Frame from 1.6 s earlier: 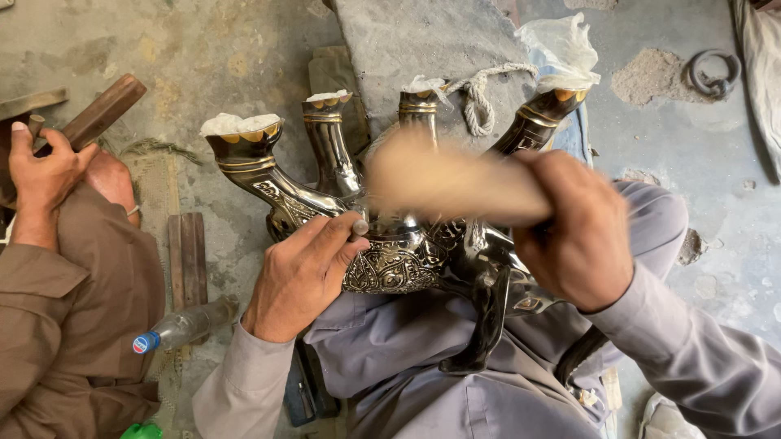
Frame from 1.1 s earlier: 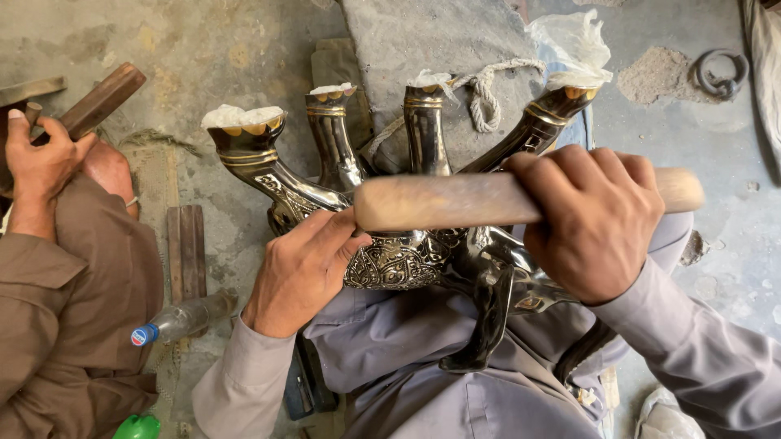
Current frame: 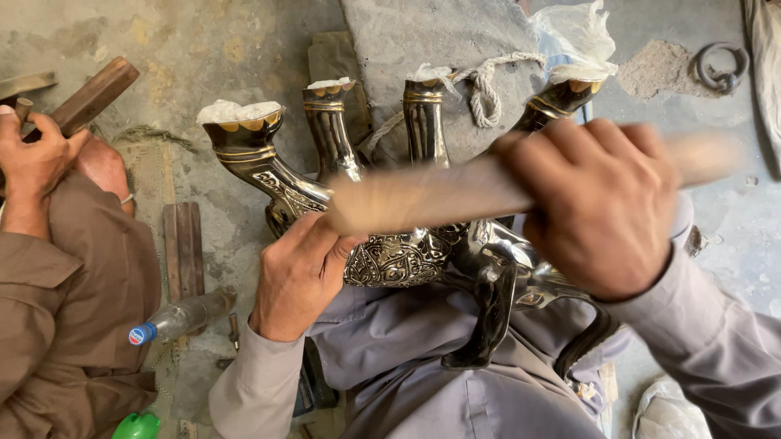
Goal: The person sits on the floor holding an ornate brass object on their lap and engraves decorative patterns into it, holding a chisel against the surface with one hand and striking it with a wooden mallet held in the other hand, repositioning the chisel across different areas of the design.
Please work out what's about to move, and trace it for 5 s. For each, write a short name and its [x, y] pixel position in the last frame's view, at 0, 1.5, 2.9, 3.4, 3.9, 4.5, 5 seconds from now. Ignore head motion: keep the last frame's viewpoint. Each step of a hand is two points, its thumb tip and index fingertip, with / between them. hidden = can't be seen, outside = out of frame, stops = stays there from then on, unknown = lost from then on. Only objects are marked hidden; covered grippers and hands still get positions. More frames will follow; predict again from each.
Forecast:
wooden mallet stick: [537, 180] [523, 193] [519, 191] [536, 206] [649, 182] [718, 201] [702, 203]
small engraving chisel: hidden [358, 234] [372, 226] [305, 250] [230, 276] [293, 289] [380, 217]
left hand: [358, 231]/[353, 213] [369, 241]/[357, 219] [368, 242]/[369, 210] [367, 238]/[366, 211] [254, 272]/[231, 263] [299, 288]/[271, 270] [405, 224]/[376, 197]
right hand: [538, 176]/[510, 144] [543, 207]/[522, 154] [528, 218]/[530, 165] [534, 197]/[523, 172] [636, 214]/[661, 191] [662, 227]/[673, 226] [652, 235]/[692, 212]

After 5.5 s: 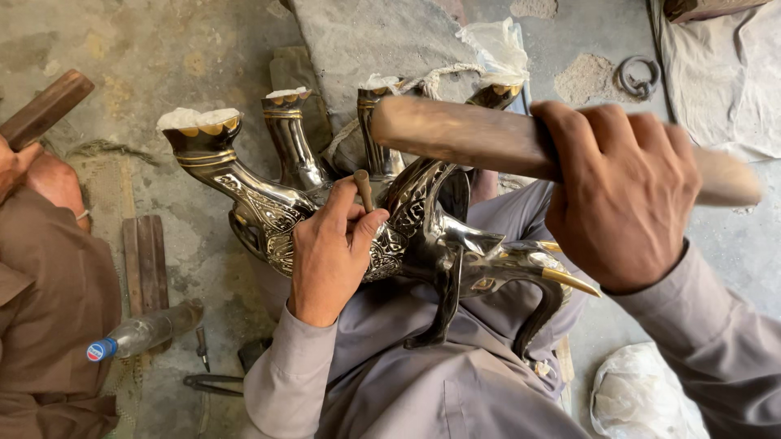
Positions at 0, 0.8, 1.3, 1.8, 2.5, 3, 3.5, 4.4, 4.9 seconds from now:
wooden mallet stick: [561, 151] [512, 132] [540, 161] [501, 154] [521, 174] [516, 145] [554, 124] [423, 133] [466, 105]
small engraving chisel: [366, 198] [367, 199] [369, 201] [372, 200] [373, 199] [352, 209] [370, 195] [337, 219] [342, 217]
left hand: [386, 209]/[364, 182] [385, 211]/[365, 184] [386, 213]/[366, 184] [389, 215]/[368, 185] [388, 212]/[368, 180] [377, 213]/[354, 210] [389, 206]/[366, 197] [362, 216]/[345, 224] [366, 215]/[348, 227]
right hand: [571, 160]/[547, 107] [540, 160]/[514, 104] [540, 157]/[523, 128] [528, 180]/[525, 124] [541, 193]/[526, 139] [512, 135]/[492, 102] [510, 122]/[514, 101] [411, 130]/[400, 97] [388, 116]/[363, 88]

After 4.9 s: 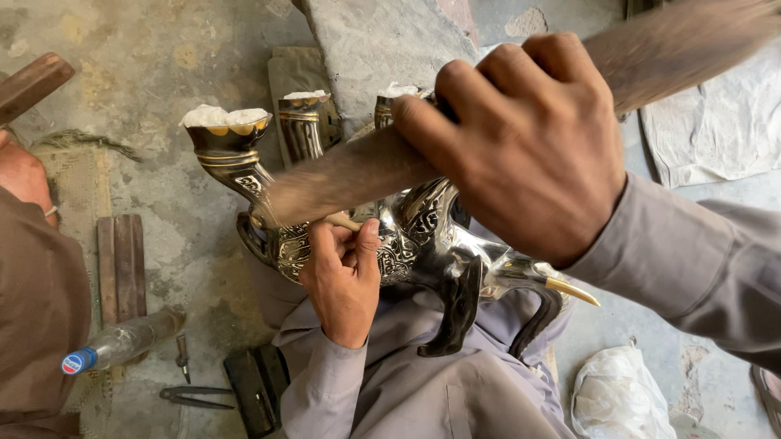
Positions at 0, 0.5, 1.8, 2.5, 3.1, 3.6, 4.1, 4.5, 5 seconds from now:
wooden mallet stick: [500, 122] [412, 144] [510, 159] [419, 189] [455, 189] [474, 158] [466, 159] [488, 147] [467, 164]
ornate brass elephant statue: [393, 244] [395, 239] [392, 244] [390, 257] [389, 257] [386, 255] [382, 258] stops
left hand: [373, 222]/[353, 233] [375, 222]/[355, 228] [376, 223]/[360, 230] [368, 237]/[350, 243] [353, 242]/[332, 238] [362, 244]/[343, 243] [364, 240]/[345, 242] [359, 242]/[341, 235] [352, 254]/[324, 239]
right hand: [420, 127]/[400, 98] [458, 152]/[421, 101] [443, 157]/[456, 120] [382, 188]/[360, 150] [426, 174]/[399, 143] [384, 167]/[389, 150] [362, 171]/[368, 152] [393, 178]/[398, 157] [382, 187]/[389, 166]

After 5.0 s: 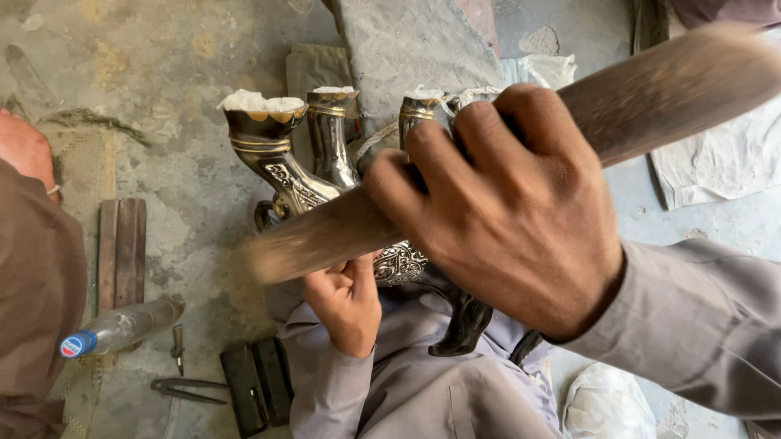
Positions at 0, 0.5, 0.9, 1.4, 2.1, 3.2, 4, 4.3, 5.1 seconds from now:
wooden mallet stick: [500, 165] [485, 160] [534, 165] [556, 183] [568, 202] [582, 296] [548, 293] [536, 281] [535, 274]
small engraving chisel: hidden hidden [257, 316] [276, 306] [273, 271] [402, 240] [404, 236] [404, 234] [396, 235]
ornate brass elephant statue: [397, 256] [311, 207] [386, 236] [386, 236] [386, 236] [402, 222] [399, 216] stops
left hand: [363, 251]/[335, 235] [357, 246]/[346, 235] [279, 303]/[247, 306] [304, 303]/[269, 296] [297, 269]/[270, 262] [405, 253]/[412, 222] [405, 252]/[415, 215] [406, 252]/[416, 215] [402, 252]/[406, 224]
right hand: [413, 183]/[425, 162] [392, 190]/[391, 167] [476, 185]/[461, 175] [506, 181]/[483, 182] [580, 219]/[594, 189] [585, 319]/[603, 267] [541, 311]/[550, 245] [545, 319]/[551, 251] [545, 317]/[559, 252]

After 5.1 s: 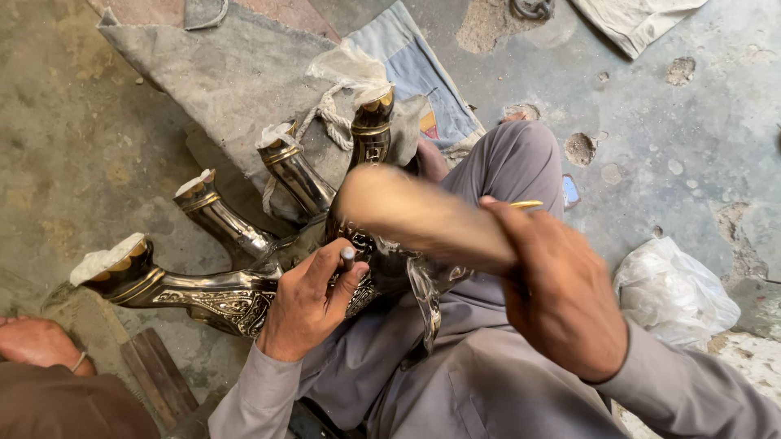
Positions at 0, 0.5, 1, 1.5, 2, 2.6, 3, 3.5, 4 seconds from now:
wooden mallet stick: [476, 237] [470, 187] [403, 214] [415, 236] [413, 216] [432, 237] [467, 172] [466, 179] [502, 192]
small engraving chisel: [348, 257] [345, 252] [347, 248] [352, 253] [353, 247] [341, 247] [332, 246] [343, 240] [335, 242]
ornate brass elephant statue: [323, 246] [323, 252] [325, 250] [327, 260] [322, 255] [332, 268] [337, 273] stops
left hand: [363, 269]/[351, 243] [361, 261]/[347, 235] [362, 260]/[349, 234] [363, 259]/[351, 224] [365, 261]/[355, 235] [367, 261]/[354, 237] [351, 249]/[329, 229] [360, 252]/[343, 228] [356, 250]/[337, 226]
right hand: [511, 270]/[483, 207] [481, 261]/[490, 196] [455, 271]/[448, 210] [461, 266]/[454, 215] [458, 264]/[452, 211] [483, 269]/[475, 218] [496, 220]/[485, 151] [496, 202]/[481, 156] [536, 206]/[502, 157]

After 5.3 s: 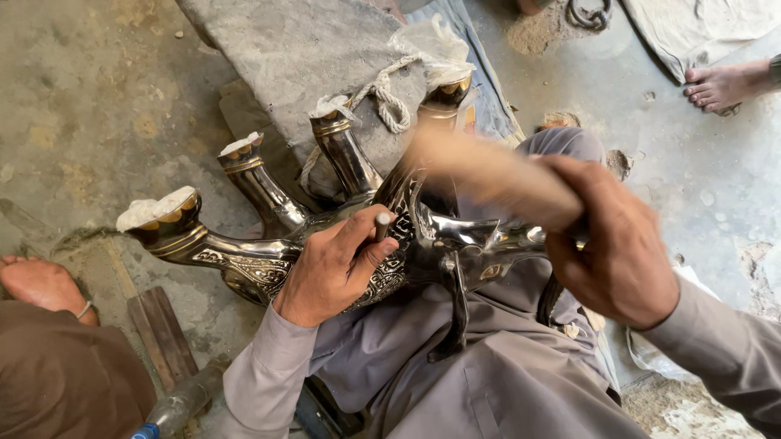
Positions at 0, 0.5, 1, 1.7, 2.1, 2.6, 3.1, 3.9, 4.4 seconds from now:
wooden mallet stick: [531, 193] [532, 203] [562, 213] [567, 183] [527, 173] [565, 202] [509, 135] [566, 140] [416, 181]
small engraving chisel: [382, 227] [385, 225] [383, 230] [352, 233] [354, 231] [309, 245] [352, 219] [332, 248] [344, 250]
left hand: [394, 245]/[385, 207] [395, 243]/[387, 215] [397, 240]/[388, 215] [365, 232]/[347, 215] [372, 234]/[351, 214] [330, 241]/[313, 231] [371, 223]/[353, 205] [352, 242]/[334, 243] [362, 242]/[348, 241]
right hand: [565, 225]/[544, 160] [554, 223]/[545, 166] [562, 222]/[550, 177] [566, 179]/[542, 144] [532, 177]/[498, 126] [574, 204]/[530, 157] [546, 152]/[508, 102] [538, 132]/[521, 113] [460, 156]/[422, 134]

